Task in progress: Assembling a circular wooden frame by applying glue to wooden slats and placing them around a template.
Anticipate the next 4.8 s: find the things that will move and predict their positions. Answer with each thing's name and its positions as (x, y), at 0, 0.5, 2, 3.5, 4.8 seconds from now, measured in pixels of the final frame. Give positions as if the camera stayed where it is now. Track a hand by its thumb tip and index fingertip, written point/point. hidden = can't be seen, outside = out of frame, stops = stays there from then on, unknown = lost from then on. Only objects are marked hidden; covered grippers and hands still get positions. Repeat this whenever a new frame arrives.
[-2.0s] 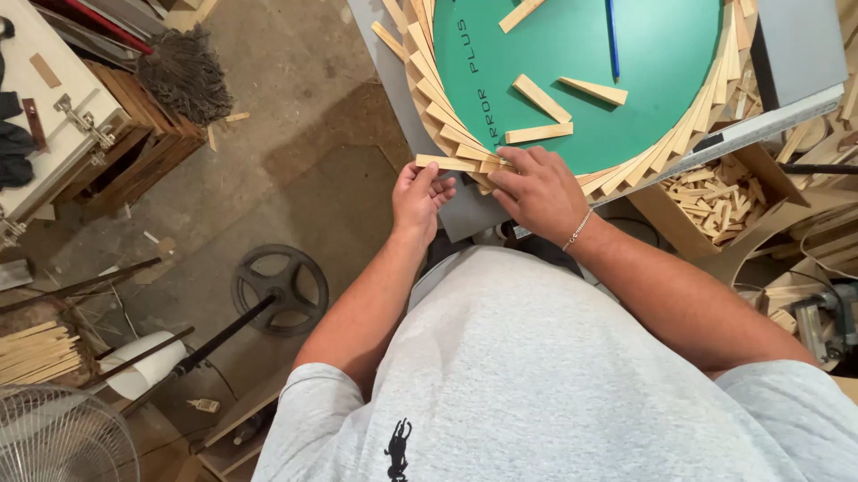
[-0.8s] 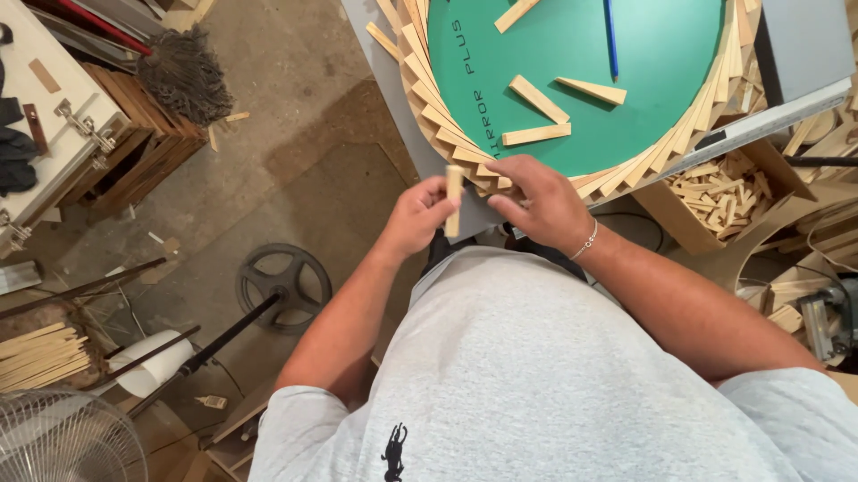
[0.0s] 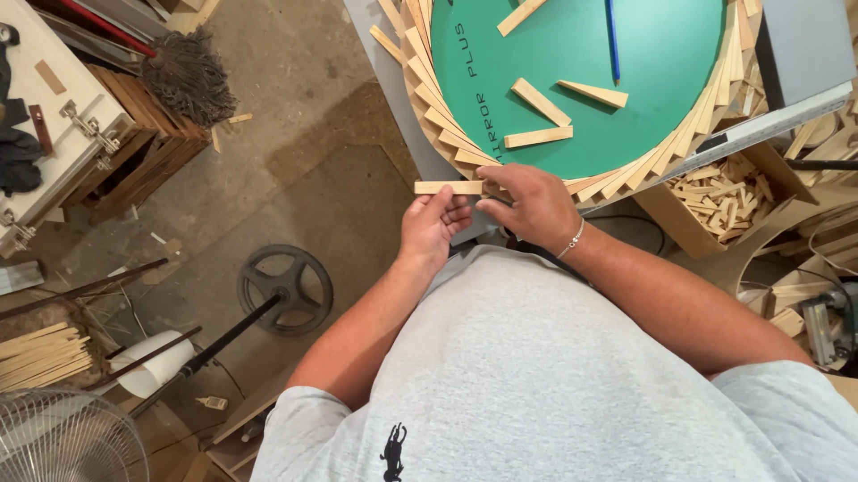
tapered wooden slat: (449, 187) (459, 188) (449, 166) (438, 178) (448, 170)
left hand: (447, 191)/(453, 192) (457, 194)/(462, 185) (449, 172)/(445, 176) (431, 176)/(431, 182) (445, 168)/(445, 169)
right hand: (480, 204)/(477, 175) (489, 203)/(484, 184) (497, 196)/(491, 177) (506, 180)/(508, 164) (545, 199)/(547, 187)

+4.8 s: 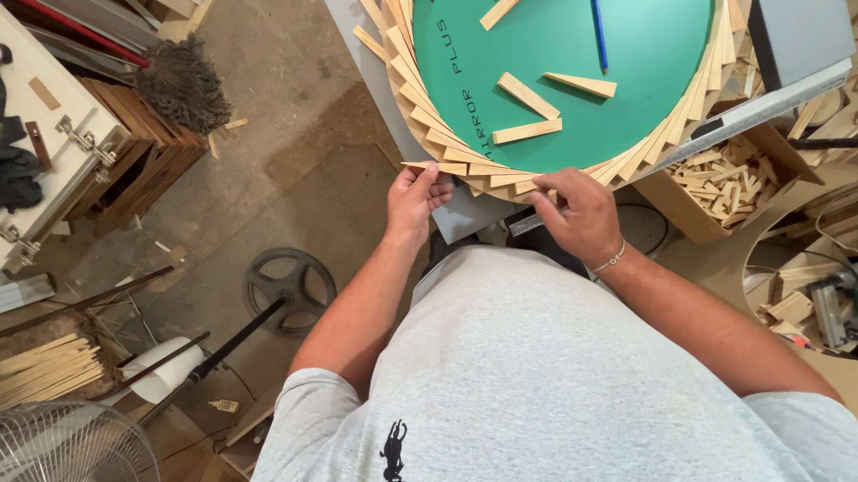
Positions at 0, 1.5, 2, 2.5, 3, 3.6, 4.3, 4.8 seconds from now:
tapered wooden slat: (528, 96) (528, 96) (528, 96) (504, 76) (452, 166) (383, 131) (390, 133) (390, 133)
left hand: (434, 166)/(434, 167) (439, 164)/(435, 170) (443, 165)/(440, 175) (379, 159)/(388, 176) (466, 172)/(451, 144) (392, 135)/(391, 119) (385, 128)/(390, 126) (380, 127)/(388, 127)
right hand: (533, 194)/(534, 181) (511, 221)/(507, 214) (533, 139)/(536, 135) (519, 86)/(531, 87) (464, 162)/(457, 171) (481, 127)/(473, 116) (494, 202)/(493, 194) (487, 204)/(485, 186)

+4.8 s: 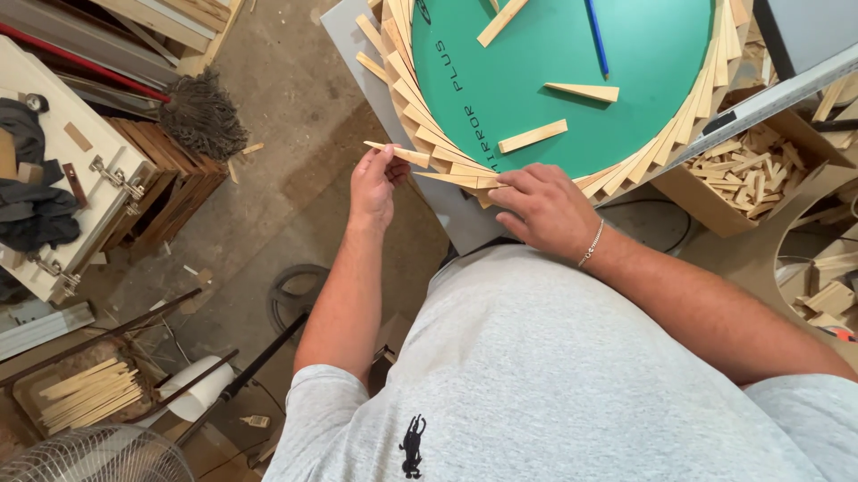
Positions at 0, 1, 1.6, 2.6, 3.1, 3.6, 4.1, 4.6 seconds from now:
tapered wooden slat: (399, 153) (410, 158) (419, 160) stops
left hand: (389, 148)/(397, 147) (404, 152)/(410, 151) (420, 157)/(413, 162) (420, 156)/(416, 159) (424, 160)/(418, 163) (441, 166)/(429, 159) (443, 166)/(433, 161) (359, 155)/(358, 155)
right hand: (499, 217)/(496, 199) (490, 219)/(476, 187) (489, 221)/(475, 188) (491, 221)/(476, 188) (490, 222)/(476, 188) (490, 213)/(478, 181) (509, 183)/(503, 162) (523, 136)/(538, 134)

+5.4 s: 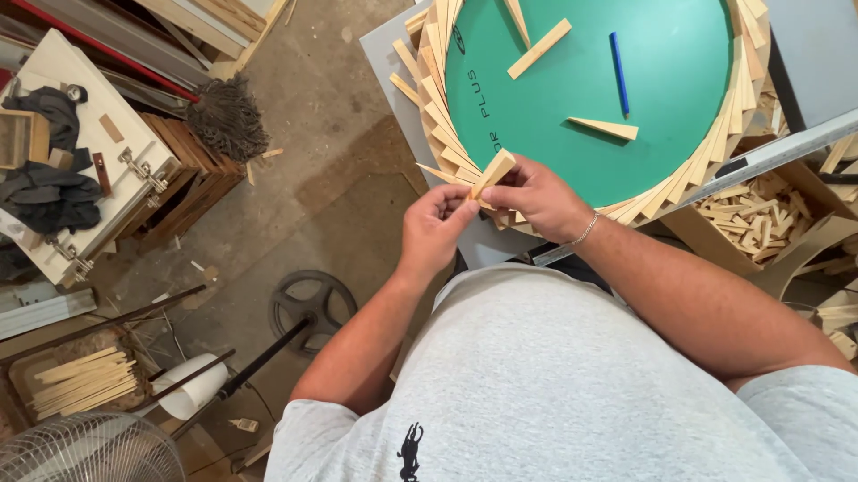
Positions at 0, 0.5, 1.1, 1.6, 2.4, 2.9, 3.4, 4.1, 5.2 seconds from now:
tapered wooden slat: (492, 174) (451, 159) (418, 154) (409, 148) (414, 150) (428, 156) stops
left hand: (476, 203)/(470, 188) (437, 172)/(434, 158) (401, 147)/(403, 144) (394, 138)/(399, 137) (400, 141)/(404, 141) (415, 148)/(416, 150) (419, 149)/(421, 149) (417, 148)/(418, 154) (408, 212)/(414, 219)
right hand: (481, 197)/(487, 186) (481, 153)/(479, 146) (467, 179)/(460, 156) (495, 211)/(494, 202) (489, 220)/(483, 207) (488, 221)/(484, 208) (489, 222)/(482, 206) (487, 222)/(482, 205) (714, 201)/(713, 217)

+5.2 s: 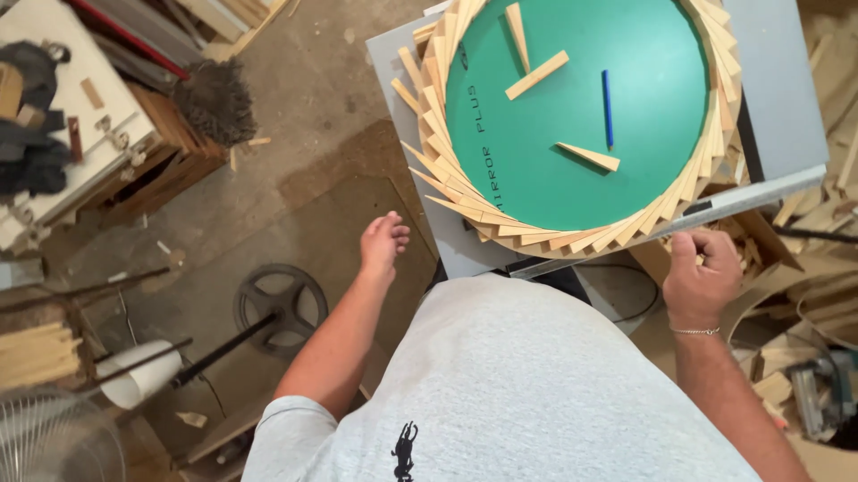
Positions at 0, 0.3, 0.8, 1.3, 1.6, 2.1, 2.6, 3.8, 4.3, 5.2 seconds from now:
tapered wooden slat: (590, 157) (590, 157) (590, 157) (590, 157) (590, 157) (590, 157) (555, 163) (389, 116) (394, 124) (395, 134)
left hand: (394, 214)/(400, 221) (424, 224)/(434, 231) (451, 270)/(456, 271) (456, 309)/(460, 308) (459, 297)/(463, 295) (431, 266)/(438, 272) (401, 213)/(404, 214) (383, 104)/(384, 112) (385, 116)/(398, 115) (376, 119)/(376, 114)
right hand: (683, 234)/(680, 249) (687, 205)/(685, 216) (640, 187)/(641, 181) (591, 181)/(598, 170) (595, 176)/(604, 165) (658, 174)/(665, 172) (567, 173)/(577, 177) (505, 206)/(504, 196) (482, 193)/(479, 183) (455, 186)/(451, 171)

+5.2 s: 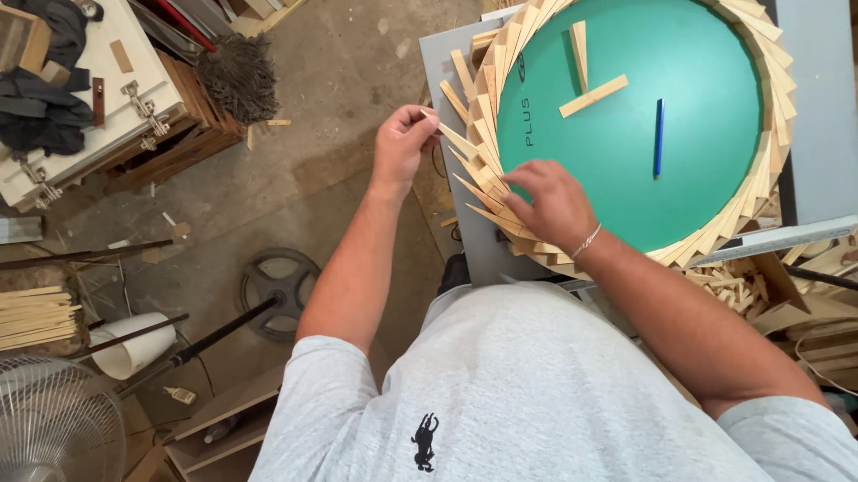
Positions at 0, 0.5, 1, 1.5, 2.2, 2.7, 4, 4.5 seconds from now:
left hand: (434, 120)/(434, 115) (433, 116)/(435, 118) (440, 117)/(441, 119) (440, 119)/(441, 122) (450, 129)/(449, 129) (452, 136)/(450, 137) (439, 143)/(441, 148) (465, 210)/(461, 207)
right hand: (506, 196)/(504, 181) (499, 235)/(493, 214) (500, 233)/(493, 214) (498, 233)/(492, 213) (498, 233)/(491, 213) (494, 233)/(488, 210) (482, 202)/(481, 162) (484, 200)/(481, 165)

